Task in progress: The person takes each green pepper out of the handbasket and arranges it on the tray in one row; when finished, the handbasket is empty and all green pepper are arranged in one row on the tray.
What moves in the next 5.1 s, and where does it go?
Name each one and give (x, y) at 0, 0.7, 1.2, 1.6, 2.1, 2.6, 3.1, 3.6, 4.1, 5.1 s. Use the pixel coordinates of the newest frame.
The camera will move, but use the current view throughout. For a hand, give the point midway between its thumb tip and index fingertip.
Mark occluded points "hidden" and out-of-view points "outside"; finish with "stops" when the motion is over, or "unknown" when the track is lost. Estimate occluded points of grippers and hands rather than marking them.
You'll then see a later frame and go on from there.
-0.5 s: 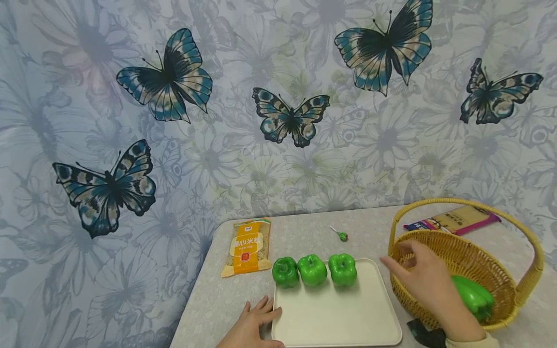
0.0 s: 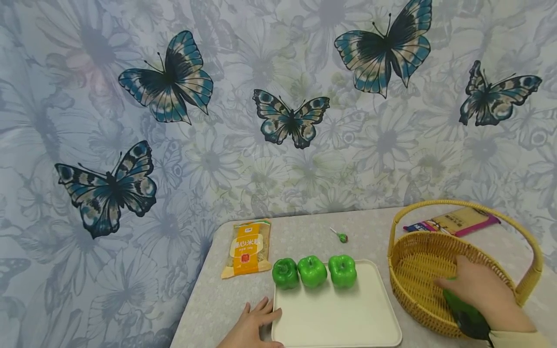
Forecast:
green bell pepper: (461, 304) (442, 276) (427, 267) (425, 259) (424, 254) (425, 254) (425, 255) (424, 255) (424, 248) (385, 258)
right hand: (437, 272) (427, 263) (418, 260) (423, 257) (420, 251) (418, 250) (418, 252) (417, 252) (413, 244) (375, 253)

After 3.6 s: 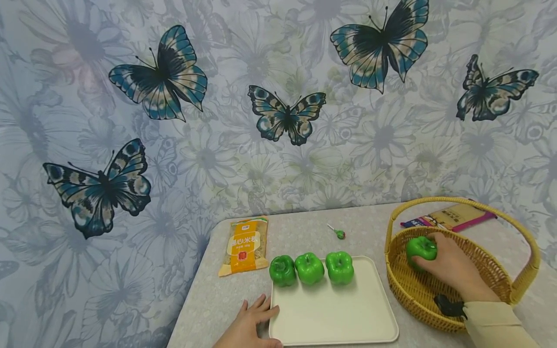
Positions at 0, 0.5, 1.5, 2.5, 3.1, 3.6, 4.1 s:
green bell pepper: (421, 251) (421, 245) (382, 255) (366, 264) (364, 267) (362, 268) hidden
right hand: (414, 248) (410, 240) (372, 250) (355, 261) stops

